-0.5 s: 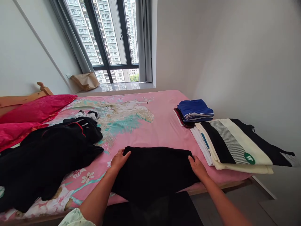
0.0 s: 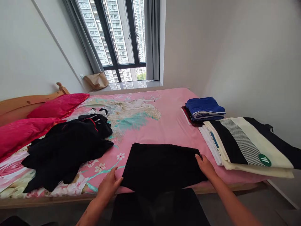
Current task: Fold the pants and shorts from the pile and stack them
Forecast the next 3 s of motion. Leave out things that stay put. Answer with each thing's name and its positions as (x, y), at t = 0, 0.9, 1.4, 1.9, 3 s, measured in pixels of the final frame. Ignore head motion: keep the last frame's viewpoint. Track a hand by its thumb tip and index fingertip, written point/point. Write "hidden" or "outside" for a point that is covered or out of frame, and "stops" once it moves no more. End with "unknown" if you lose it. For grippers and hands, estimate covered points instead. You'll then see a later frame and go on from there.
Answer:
black shorts with white lettering: (162, 168) (158, 165) (140, 172) (138, 171) (147, 175)
left hand: (122, 175)/(119, 167) (172, 158)/(170, 148) unknown
right hand: (196, 153)/(196, 156) (187, 150)/(185, 149) (138, 153)/(146, 145) (151, 158)/(152, 155) (161, 188)/(158, 191)

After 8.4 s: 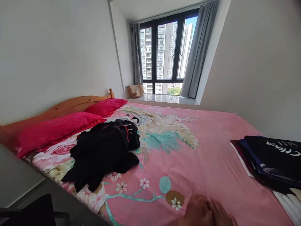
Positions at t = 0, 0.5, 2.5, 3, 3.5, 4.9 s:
black shirt with red trim: (103, 144) (100, 149) outside hidden hidden hidden
left hand: (205, 208)/(207, 199) (105, 170)/(105, 154) unknown

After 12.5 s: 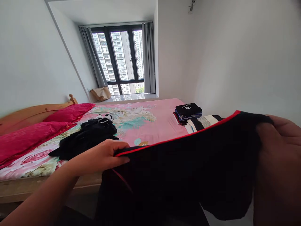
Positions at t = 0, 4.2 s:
black shirt with red trim: (174, 179) (160, 207)
left hand: (127, 162)/(128, 159) (91, 202)/(87, 204)
right hand: (252, 129)/(246, 119) (237, 217)/(236, 216)

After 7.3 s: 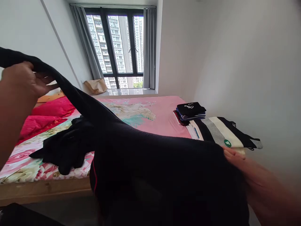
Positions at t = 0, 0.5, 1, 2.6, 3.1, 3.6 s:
black shirt with red trim: (160, 176) (155, 153) (157, 158) (152, 166) (152, 166) (154, 165)
right hand: (218, 153)/(204, 146) (190, 141)/(187, 141) (188, 168)/(187, 167) (199, 193)/(192, 183) (192, 191)/(187, 182) (198, 175)/(192, 170)

